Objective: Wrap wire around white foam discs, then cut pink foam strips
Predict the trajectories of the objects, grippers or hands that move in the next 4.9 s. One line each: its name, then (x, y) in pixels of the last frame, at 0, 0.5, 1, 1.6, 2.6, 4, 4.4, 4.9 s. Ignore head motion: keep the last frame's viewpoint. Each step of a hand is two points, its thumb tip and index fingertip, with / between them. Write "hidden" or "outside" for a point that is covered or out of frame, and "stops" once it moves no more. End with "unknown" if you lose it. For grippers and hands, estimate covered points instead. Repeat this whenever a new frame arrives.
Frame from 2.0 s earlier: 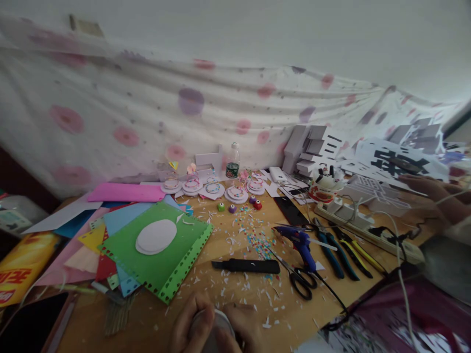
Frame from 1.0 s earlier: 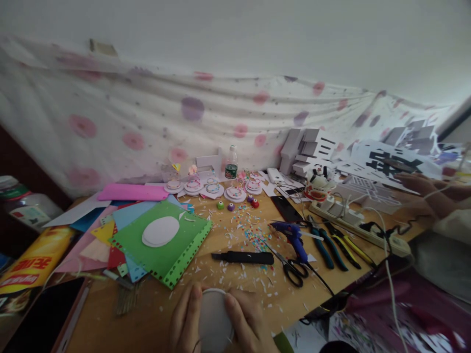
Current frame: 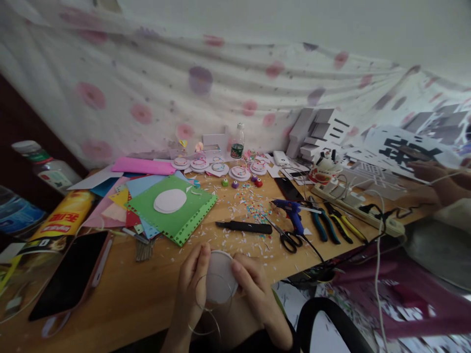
small white foam disc with wire loop: (219, 277) (223, 285) (228, 292) (240, 280) (216, 258) (211, 215) (210, 217) (205, 240)
left hand: (209, 244)/(212, 256) (215, 249)/(215, 269) (220, 260)/(210, 283) (216, 270)/(228, 251) (214, 279)/(205, 230) (196, 215)/(204, 198) (188, 214)/(193, 215) (197, 223)/(199, 225)
right hand: (233, 260)/(241, 288) (239, 268)/(252, 294) (243, 273)/(254, 298) (254, 263)/(246, 283) (242, 245)/(228, 279) (225, 200)/(234, 223) (222, 214)/(228, 236) (217, 233)/(229, 254)

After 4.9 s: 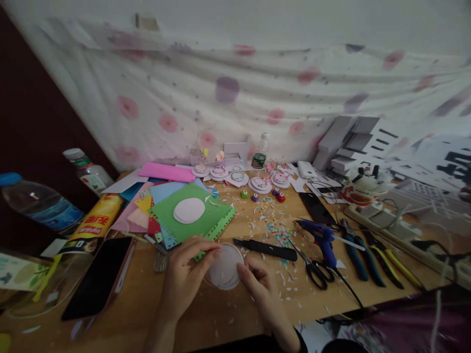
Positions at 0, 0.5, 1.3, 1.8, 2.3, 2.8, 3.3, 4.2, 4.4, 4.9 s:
small white foam disc with wire loop: (224, 267) (227, 272) (231, 278) (231, 280) (228, 280) (224, 284) (234, 298) (239, 302) (239, 294) (242, 296)
left hand: (217, 247)/(219, 249) (215, 249)/(214, 250) (215, 250)/(218, 248) (222, 256)/(225, 252) (219, 256)/(220, 260) (215, 257)/(215, 262) (220, 270)/(219, 288) (223, 267)/(220, 278) (220, 264)/(222, 270) (224, 265)/(227, 263)
right hand: (238, 262)/(249, 285) (237, 273)/(254, 295) (247, 267)/(254, 290) (243, 269)/(254, 292) (241, 270)/(252, 292) (238, 271)/(247, 292) (245, 278)/(255, 297) (249, 277)/(259, 299) (250, 273)/(260, 296) (255, 274)/(264, 295)

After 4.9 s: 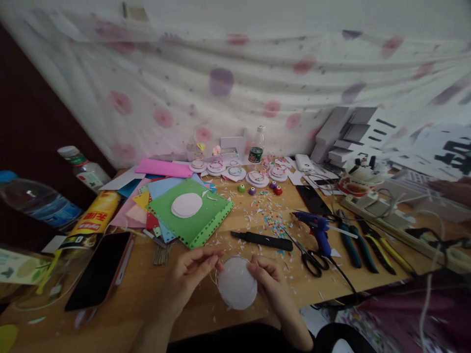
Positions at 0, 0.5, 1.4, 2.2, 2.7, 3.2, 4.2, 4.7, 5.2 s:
small white foam disc with wire loop: (237, 283) (235, 258) (235, 251) (235, 256) (237, 253) (235, 256) (235, 267) (233, 292) (231, 308)
left hand: (220, 255)/(222, 253) (212, 255)/(219, 244) (218, 250)/(220, 250) (217, 250)/(223, 247) (218, 245)/(222, 252) (221, 248)/(223, 256) (215, 246)/(219, 249) (228, 248)/(231, 270) (234, 265)/(231, 286)
right hand: (250, 262)/(259, 283) (252, 252)/(254, 272) (244, 257)/(247, 276) (237, 267)/(239, 285) (247, 257)/(248, 282) (249, 256)/(249, 279) (250, 261)/(254, 284) (245, 278)/(258, 298) (241, 287)/(254, 302)

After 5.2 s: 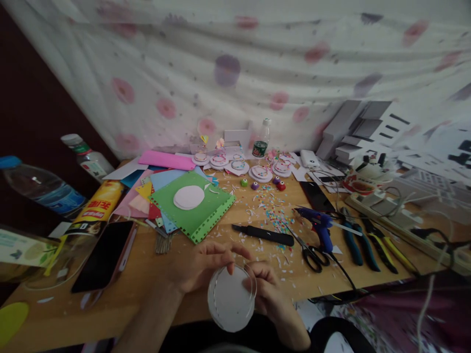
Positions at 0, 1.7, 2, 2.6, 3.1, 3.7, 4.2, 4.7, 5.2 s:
small white foam disc with wire loop: (231, 298) (209, 268) (220, 266) (226, 275) (231, 278) (232, 283) (232, 282) (229, 279) (222, 268)
left hand: (235, 256)/(231, 277) (222, 271)/(209, 249) (212, 256)/(222, 259) (214, 265)/(218, 259) (214, 267)/(219, 257) (214, 269)/(218, 258) (215, 269)/(220, 264) (217, 278)/(220, 280) (221, 287)/(229, 298)
right hand: (241, 278)/(253, 293) (234, 259)/(227, 266) (226, 269)/(219, 281) (226, 278)/(221, 280) (229, 281)/(225, 282) (231, 281)/(225, 287) (234, 283)/(227, 284) (233, 289)/(229, 292) (233, 299)/(233, 295)

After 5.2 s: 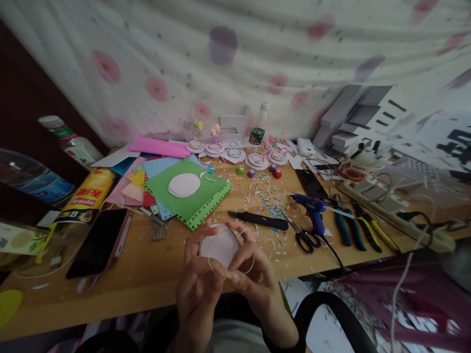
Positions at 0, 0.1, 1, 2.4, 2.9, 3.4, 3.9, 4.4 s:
small white foam disc with wire loop: (219, 249) (219, 249) (210, 229) (230, 237) (226, 239) (225, 242) (222, 232) (219, 231)
left hand: (219, 267)/(226, 277) (218, 269)/(227, 278) (222, 268)/(233, 268) (212, 243)/(208, 241) (197, 233)/(201, 232) (211, 223)/(210, 221) (223, 244)/(209, 219) (225, 236)/(208, 209)
right hand: (231, 277)/(230, 274) (231, 276)/(229, 271) (233, 270)/(237, 241) (251, 230)/(251, 222) (230, 243)/(234, 218) (229, 242)/(229, 224) (226, 244)/(229, 218) (228, 239)/(227, 217)

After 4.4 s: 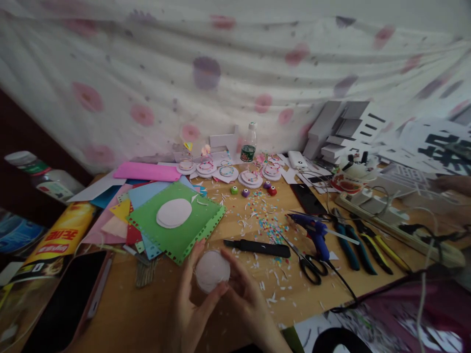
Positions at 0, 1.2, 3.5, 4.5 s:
small white foam disc with wire loop: (213, 272) (214, 267) (218, 270) (196, 292)
larger layered white foam disc: (174, 213) (174, 213) (174, 203) (188, 229)
left hand: (220, 279)/(199, 244) (217, 284)/(211, 250) (183, 212)/(175, 191) (166, 216)/(190, 207)

